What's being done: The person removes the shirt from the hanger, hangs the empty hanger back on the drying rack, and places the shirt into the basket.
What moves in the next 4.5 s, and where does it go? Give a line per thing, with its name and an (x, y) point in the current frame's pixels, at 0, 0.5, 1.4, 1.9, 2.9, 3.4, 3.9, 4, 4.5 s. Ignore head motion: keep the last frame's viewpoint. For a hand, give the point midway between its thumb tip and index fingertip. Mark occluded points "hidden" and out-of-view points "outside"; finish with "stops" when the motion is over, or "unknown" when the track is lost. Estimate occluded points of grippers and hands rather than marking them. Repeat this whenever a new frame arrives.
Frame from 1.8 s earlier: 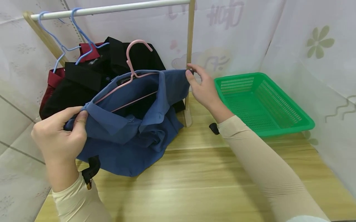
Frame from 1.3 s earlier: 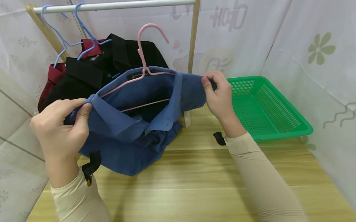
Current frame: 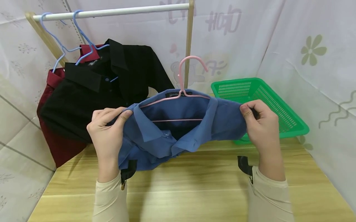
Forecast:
blue collared shirt: (177, 131) (175, 132) (175, 132) (180, 133) (185, 134) (180, 136) stops
pink hanger: (181, 105) (183, 108) (195, 111) (199, 113) (206, 116) (208, 118) (210, 118) (213, 115) (209, 116)
left hand: (133, 109) (132, 112) (136, 115) (142, 116) (144, 118) (133, 117) (130, 115) (125, 115) (134, 117)
right hand: (248, 109) (238, 110) (230, 108) (229, 107) (224, 106) (226, 109) stops

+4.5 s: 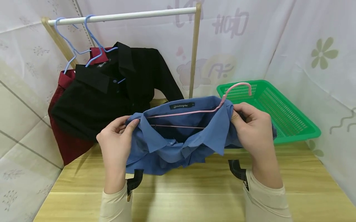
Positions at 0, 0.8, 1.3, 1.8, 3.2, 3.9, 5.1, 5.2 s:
blue collared shirt: (186, 136) (186, 135) (186, 133) (187, 132) (186, 133) (186, 132) (190, 128) (190, 127)
pink hanger: (215, 118) (216, 116) (218, 116) (219, 114) (213, 114) (216, 109) (228, 104) (230, 101)
left hand: (140, 118) (123, 119) unknown
right hand: (233, 110) (243, 113) (246, 112) (247, 110) (243, 106) (245, 105) (252, 103) (253, 103)

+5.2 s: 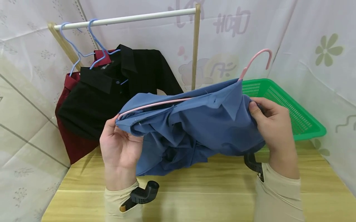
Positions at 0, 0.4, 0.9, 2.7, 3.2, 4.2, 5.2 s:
blue collared shirt: (190, 127) (193, 126) (193, 125) (183, 128) (186, 133) (182, 136) (185, 134)
pink hanger: (229, 101) (230, 99) (228, 98) (197, 110) (205, 109) (194, 114) (203, 112)
left hand: (126, 115) (128, 117) (131, 117) (132, 107) (136, 118) (133, 127) (142, 123)
right hand: (253, 102) (255, 102) (259, 102) (226, 110) (236, 106) (224, 112) (234, 108)

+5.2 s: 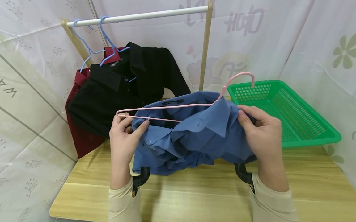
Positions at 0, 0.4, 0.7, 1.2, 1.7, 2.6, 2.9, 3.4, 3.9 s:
blue collared shirt: (192, 134) (193, 134) (194, 133) (192, 133) (201, 134) (193, 139) (188, 144) (190, 148) (194, 151)
pink hanger: (211, 112) (209, 113) (212, 112) (209, 110) (206, 117) (195, 112) (179, 119) (180, 128) (185, 130)
left hand: (150, 121) (141, 121) (139, 124) (141, 114) (171, 120) (146, 122) (155, 112) (168, 127) (173, 128)

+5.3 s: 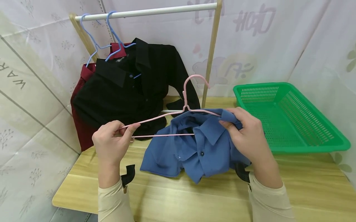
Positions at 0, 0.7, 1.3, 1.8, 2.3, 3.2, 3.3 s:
blue collared shirt: (200, 146) (205, 137) (207, 136) (208, 136) (212, 135) (203, 147) (203, 147)
pink hanger: (185, 120) (161, 109) (159, 108) (156, 109) (138, 95) (138, 89) (140, 87)
left hand: (136, 131) (114, 131) (116, 130) (113, 131) (98, 131) (104, 120) (105, 119)
right hand: (228, 118) (249, 105) (252, 103) (257, 102) (264, 103) (224, 82) (224, 75)

